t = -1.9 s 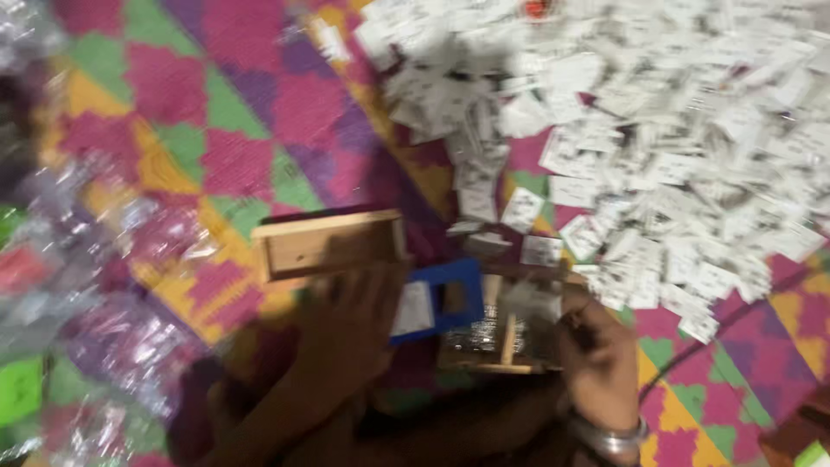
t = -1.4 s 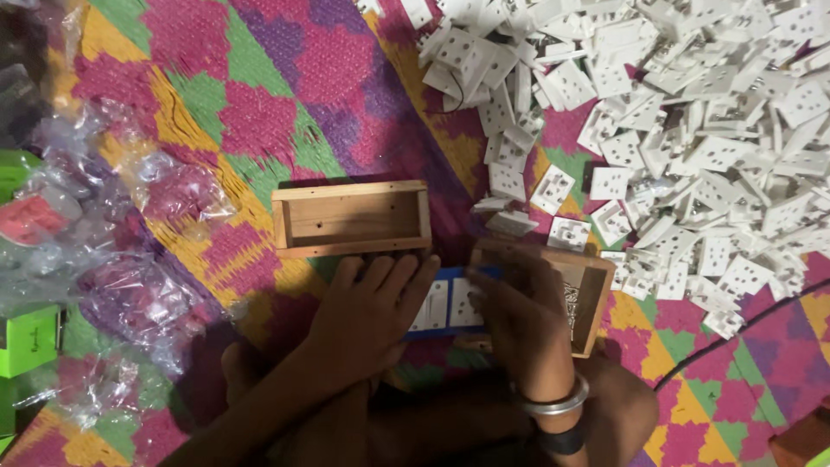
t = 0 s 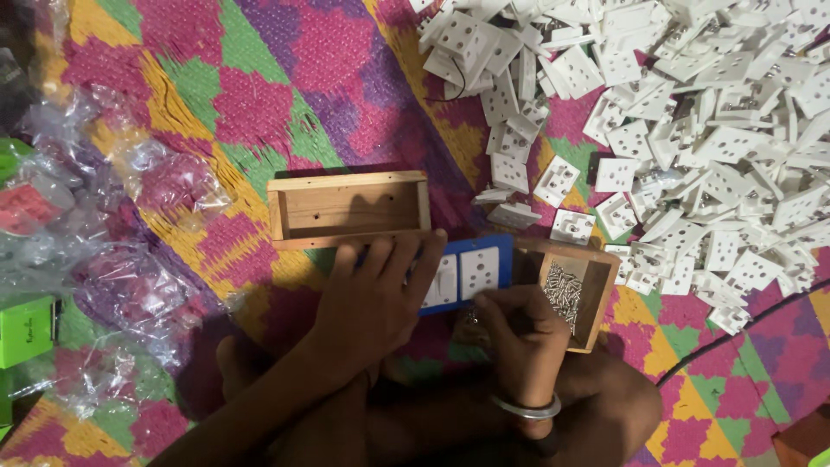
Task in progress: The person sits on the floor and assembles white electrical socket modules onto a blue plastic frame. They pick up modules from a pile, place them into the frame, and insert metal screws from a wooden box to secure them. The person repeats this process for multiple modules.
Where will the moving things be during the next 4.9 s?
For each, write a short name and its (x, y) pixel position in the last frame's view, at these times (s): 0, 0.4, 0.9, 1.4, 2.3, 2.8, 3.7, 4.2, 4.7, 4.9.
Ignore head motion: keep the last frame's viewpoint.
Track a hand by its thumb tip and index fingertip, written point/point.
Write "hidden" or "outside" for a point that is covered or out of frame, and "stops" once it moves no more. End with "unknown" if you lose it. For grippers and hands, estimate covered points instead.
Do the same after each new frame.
blue plastic switch frame: (433, 279) (429, 274) (438, 287) (440, 292) (443, 303) (454, 298) (431, 286) (439, 293) stops
white socket module: (480, 271) (470, 259) (484, 282) (479, 292) (483, 302) (484, 283) (465, 250) (475, 259) (468, 257) (471, 248)
left hand: (417, 282)/(435, 231) (417, 302)/(421, 229) (423, 296)/(442, 243) (428, 290)/(450, 247) (421, 310)/(449, 258) (434, 351)/(486, 305) (425, 311)/(437, 238) (435, 314)/(456, 249) (416, 304)/(445, 252) (416, 299)/(438, 251)
right hand: (483, 299)/(496, 294) (552, 303)/(560, 291) (531, 307)/(535, 304) (498, 284)/(501, 279) (490, 285)/(507, 263) (544, 281)/(528, 272) (512, 280)/(504, 279) (496, 269)/(486, 272) (486, 271)/(496, 273) (489, 283)/(493, 265)

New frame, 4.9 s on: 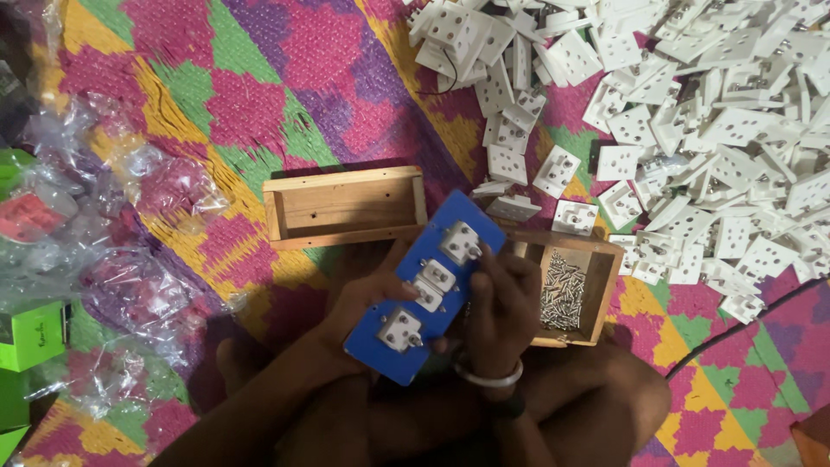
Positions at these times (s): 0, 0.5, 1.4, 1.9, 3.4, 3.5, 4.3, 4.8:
blue plastic switch frame: (425, 288) (424, 286) (425, 303) (421, 305) (432, 298) stops
white socket module: (460, 243) (459, 241) (458, 257) (457, 260) (468, 259) (467, 256) (468, 262) (470, 263)
left hand: (407, 294)/(430, 248) (413, 300)/(439, 244) (407, 299)/(431, 239) (421, 310)/(436, 225) (424, 315)/(443, 251) (422, 313)/(444, 249) (427, 318)/(447, 254) (429, 315)/(449, 254)
right hand: (480, 276)/(484, 258) (473, 291)/(493, 254) (465, 323)/(481, 261) (482, 264)/(488, 255) (476, 309)/(474, 296) (468, 308)/(465, 296) (499, 292)/(495, 285) (492, 280)/(485, 280)

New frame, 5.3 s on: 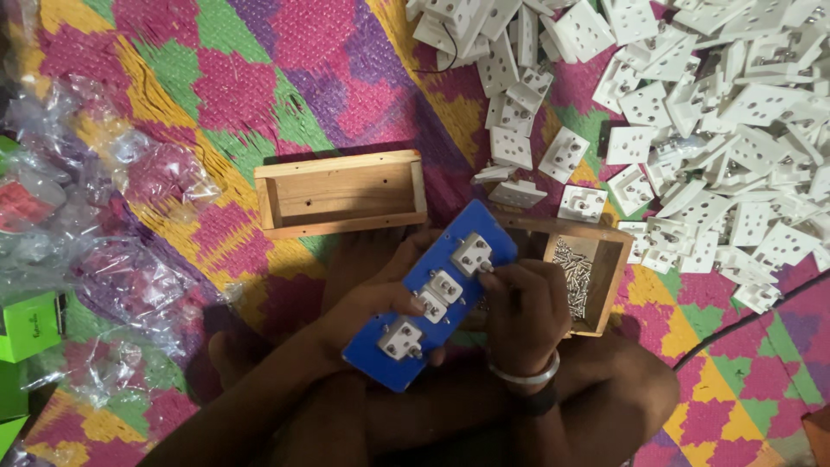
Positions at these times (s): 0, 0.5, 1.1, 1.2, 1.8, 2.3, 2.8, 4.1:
white socket module: (472, 254) (461, 241) (470, 254) stops
left hand: (417, 311)/(452, 236) (413, 293)/(445, 230) (418, 316)/(445, 238) (420, 311)/(446, 238) (422, 318)/(449, 241) (418, 307)/(449, 236) (415, 316)/(446, 238) (411, 313)/(448, 241)
right hand: (488, 268)/(502, 269) (487, 311)/(508, 259) (468, 286)/(475, 276) (470, 286)/(476, 279) (497, 271)/(489, 273) (489, 276)/(498, 264) (491, 274)/(500, 265) (498, 277)/(509, 260)

